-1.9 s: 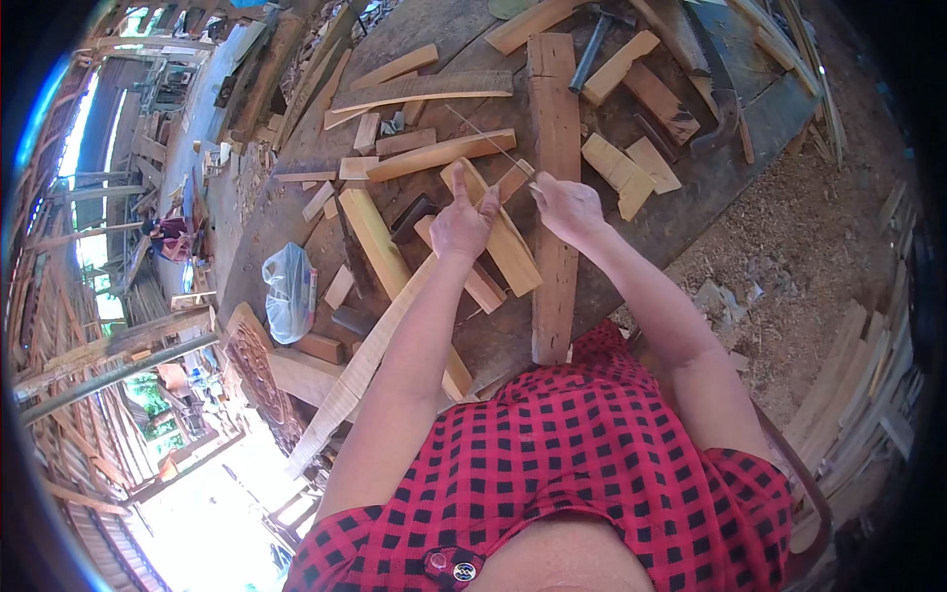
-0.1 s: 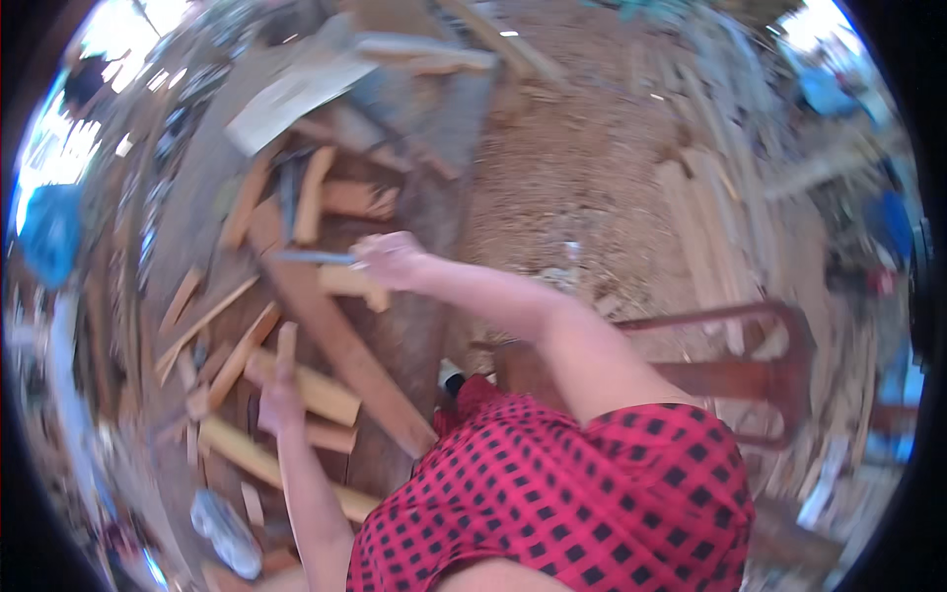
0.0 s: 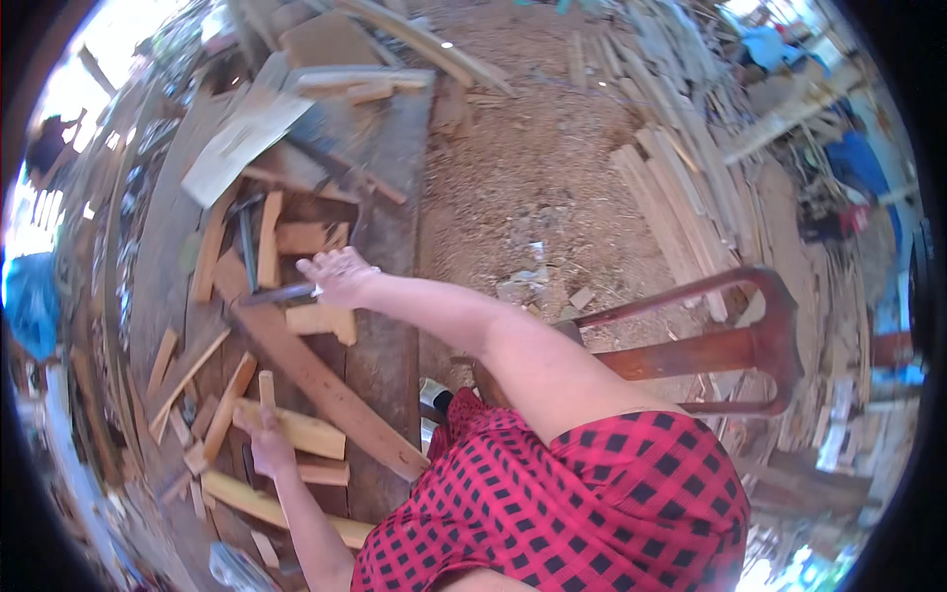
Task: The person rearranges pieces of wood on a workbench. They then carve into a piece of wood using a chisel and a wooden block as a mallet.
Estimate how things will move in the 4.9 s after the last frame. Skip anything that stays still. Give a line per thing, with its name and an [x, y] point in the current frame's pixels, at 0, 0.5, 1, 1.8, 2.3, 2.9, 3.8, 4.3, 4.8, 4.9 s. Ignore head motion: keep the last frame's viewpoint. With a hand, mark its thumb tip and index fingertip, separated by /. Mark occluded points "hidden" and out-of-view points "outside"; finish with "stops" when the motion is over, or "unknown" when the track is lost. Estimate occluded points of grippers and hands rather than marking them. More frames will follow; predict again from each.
long pale tapered curved plank: [268, 397] [265, 414] [265, 393] [262, 378] outside outside stops
long reddish-brown board: [308, 373] [308, 373] [308, 373] [308, 373] [308, 373] [308, 373] [308, 373] [308, 373] [295, 345] [296, 347]
left hand: [263, 411]/[237, 412] [260, 405]/[233, 404] [262, 405]/[233, 403] [268, 422]/[247, 411] [306, 484]/[265, 475] [381, 572]/[358, 591] unknown
right hand: [323, 296]/[307, 274] [356, 521]/[290, 466] unknown

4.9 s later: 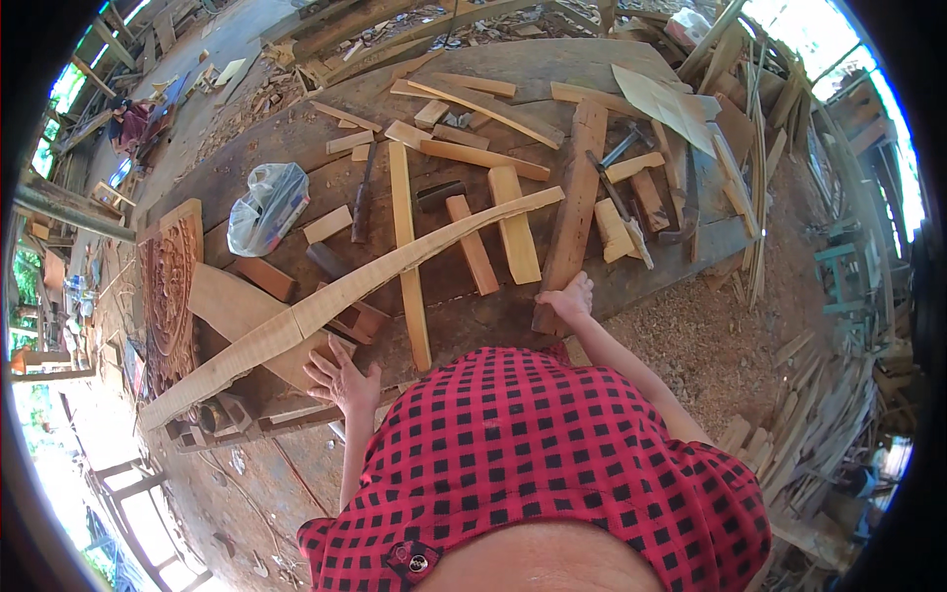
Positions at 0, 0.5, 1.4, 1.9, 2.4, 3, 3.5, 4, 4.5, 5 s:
long reddish-brown board: [573, 215] [581, 206] [574, 211] [597, 202] [576, 208] [558, 214] [548, 212] [553, 201] stops
right hand: [539, 298]/[581, 275] [567, 281]/[571, 262] [579, 274]/[582, 251] [615, 261]/[591, 270] [612, 264]/[575, 271] [563, 287]/[558, 273] [533, 284]/[551, 282] [565, 251]/[577, 253] [496, 239]/[477, 202] [502, 232]/[493, 211]

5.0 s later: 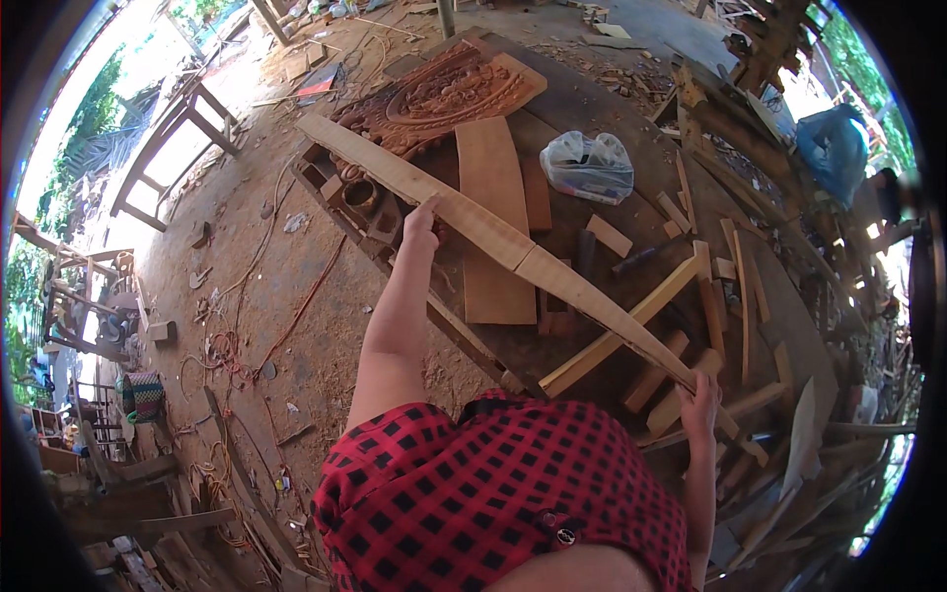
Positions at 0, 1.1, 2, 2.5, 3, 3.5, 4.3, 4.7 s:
long pale tapered curved plank: [527, 259] [565, 301] [559, 297] stops
left hand: [439, 195]/[439, 202] [457, 225]/[457, 230] [543, 280]/[528, 234] unknown
right hand: [680, 391]/[692, 375] [668, 423]/[688, 412] [629, 440]/[677, 445] [631, 439]/[674, 436] [634, 445]/[666, 441] [643, 446]/[644, 453] [650, 448]/[646, 456] [654, 448]/[650, 456]

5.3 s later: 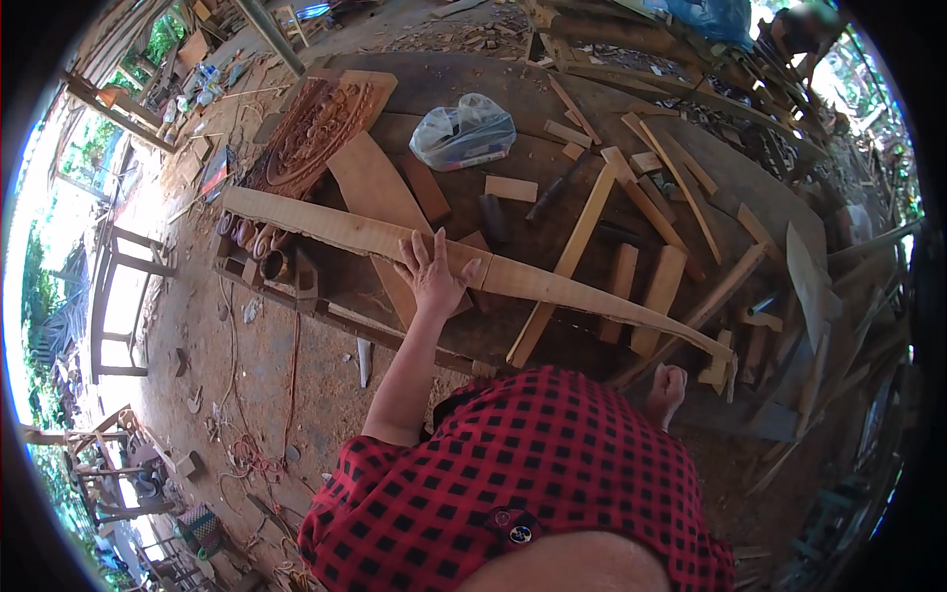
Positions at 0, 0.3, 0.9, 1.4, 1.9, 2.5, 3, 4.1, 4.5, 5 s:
long pale tapered curved plank: [485, 272] [485, 272] [485, 272] [485, 272] [477, 261] [494, 267] [498, 267] [484, 263] [562, 244] [575, 198]
small wooden block with square mortise: [306, 277] [306, 277] [306, 277] [306, 277] [306, 277] [306, 274] [334, 272] [357, 275] stops
right hand: [662, 368]/[662, 376] [662, 369]/[664, 367] [668, 360]/[655, 369] [621, 316]/[631, 281] [605, 313]/[611, 278] [603, 313]/[611, 281] [602, 314]/[611, 282] [606, 312]/[621, 286] [681, 344]/[702, 321] [690, 272]/[710, 252]

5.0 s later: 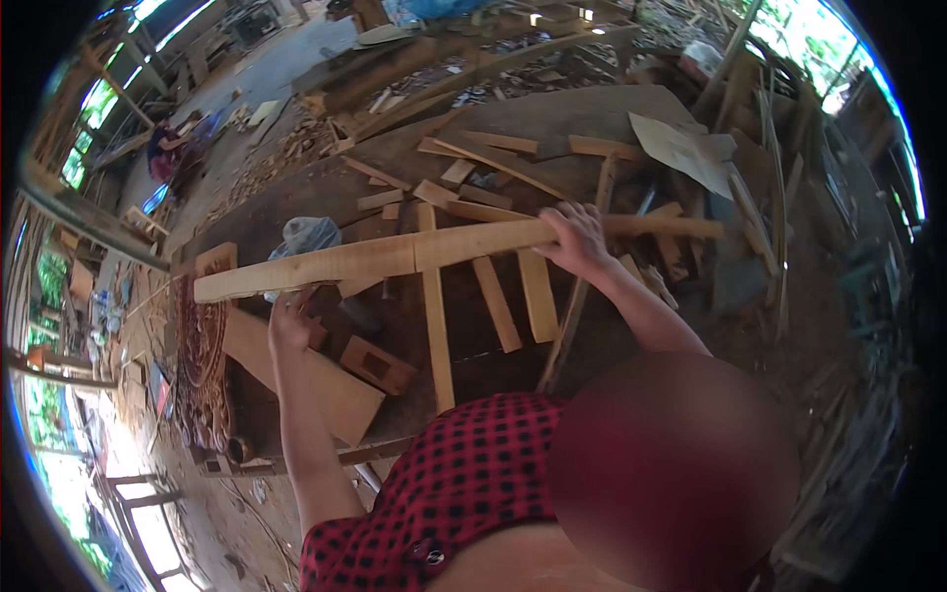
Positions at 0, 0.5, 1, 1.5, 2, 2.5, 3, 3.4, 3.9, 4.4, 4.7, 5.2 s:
long pale tapered curved plank: [414, 253] [430, 236] stops
chisel with dark wooden handle: [389, 273] [389, 273] [389, 273] [389, 273] [389, 273] [389, 273] [389, 273] [391, 302] [394, 338] [354, 368] [356, 350] [318, 360]
left hand: [283, 293]/[294, 285] [302, 447]/[306, 441] [358, 394]/[310, 386] [371, 378]/[319, 369] [367, 381]/[317, 372] [362, 383]/[309, 373] [377, 347]/[340, 326] [408, 285]/[387, 279] [423, 341]/[410, 333] [369, 374]/[366, 367] [391, 343]/[375, 330] [367, 343]/[363, 344]
right hand: [544, 246]/[548, 216] [541, 228]/[542, 204] [558, 282]/[561, 274] [573, 330]/[571, 298] [564, 335]/[565, 301] [556, 341]/[559, 305] [560, 339]/[563, 305] [562, 339]/[562, 304] [573, 330]/[577, 296] [534, 334]/[539, 299] [507, 337]/[516, 286] [509, 329]/[516, 281]

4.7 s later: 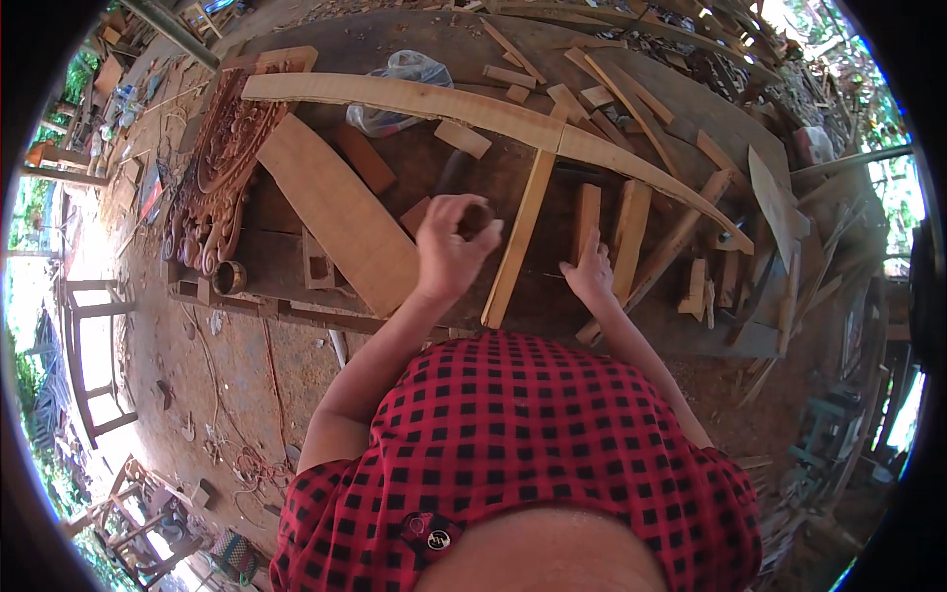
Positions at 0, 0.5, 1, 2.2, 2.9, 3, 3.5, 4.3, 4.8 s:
chisel with dark wooden handle: [472, 221] [430, 213] [228, 266] [310, 252] [309, 248] [308, 250] [307, 247] [226, 298] [236, 285]
orange-brown rectangular wooden block: [587, 229] [584, 228] [587, 231] [313, 235] [375, 176] [323, 244] [356, 212] [376, 230] [229, 239]
left hand: [490, 226]/[478, 205] [473, 217]/[464, 215] [263, 239]/[260, 252] [340, 237]/[321, 237] [340, 237]/[323, 235] [339, 236]/[322, 235] [337, 235]/[321, 234] [240, 276]/[238, 276] [256, 264]/[254, 266]
right hand: [567, 268]/[598, 225] [568, 260]/[600, 221] [582, 248]/[607, 217] [362, 265]/[339, 191] [383, 237]/[409, 159] [378, 273]/[351, 209] [392, 262]/[381, 193] [409, 260]/[410, 188] [277, 276]/[252, 189]

